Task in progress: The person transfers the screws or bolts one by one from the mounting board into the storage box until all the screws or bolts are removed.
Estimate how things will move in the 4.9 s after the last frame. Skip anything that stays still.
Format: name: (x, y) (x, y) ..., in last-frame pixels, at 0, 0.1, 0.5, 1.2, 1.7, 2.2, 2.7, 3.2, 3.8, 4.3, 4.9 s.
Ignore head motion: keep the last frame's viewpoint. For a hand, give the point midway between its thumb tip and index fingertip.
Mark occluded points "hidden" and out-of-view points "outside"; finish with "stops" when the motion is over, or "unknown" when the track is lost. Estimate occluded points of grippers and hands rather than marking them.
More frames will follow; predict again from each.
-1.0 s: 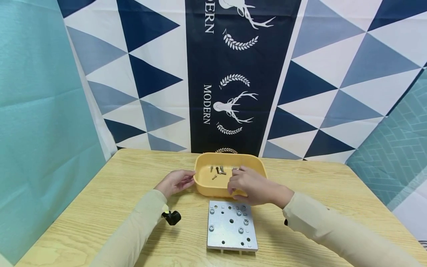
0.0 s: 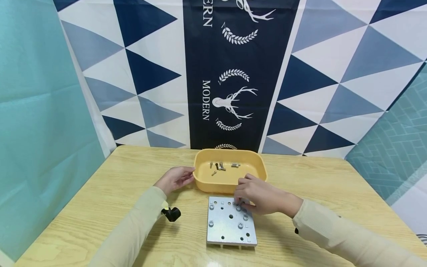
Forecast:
silver socket-head bolt: (243, 203) (243, 203) (243, 203) (244, 203) (244, 203) (243, 201) (243, 199) (241, 192) (237, 181) (238, 172) (237, 167)
right hand: (246, 205) (247, 206) (249, 207) (250, 204) (250, 202) (251, 198) (251, 199) (248, 192) (244, 180) (244, 171) (242, 165)

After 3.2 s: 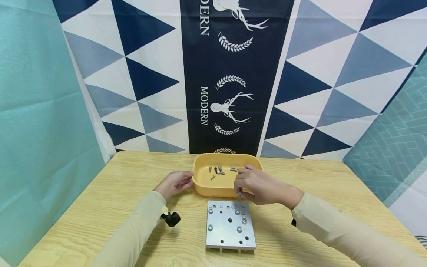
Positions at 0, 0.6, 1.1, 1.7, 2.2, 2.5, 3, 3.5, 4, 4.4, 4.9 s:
silver socket-head bolt: (240, 195) (236, 184) (236, 175) (235, 170) (231, 165) (229, 164) (229, 164) (225, 173) stops
right hand: (246, 195) (242, 183) (242, 174) (240, 168) (237, 162) (235, 160) (236, 158) (235, 163) (240, 180) (244, 193) (247, 208)

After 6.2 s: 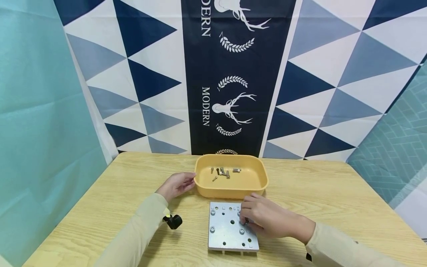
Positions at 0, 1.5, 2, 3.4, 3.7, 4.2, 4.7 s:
silver socket-head bolt: (246, 222) (244, 200) (242, 190) (231, 168) (231, 169) (227, 166) (234, 177)
right hand: (252, 223) (249, 199) (249, 190) (237, 167) (237, 166) stops

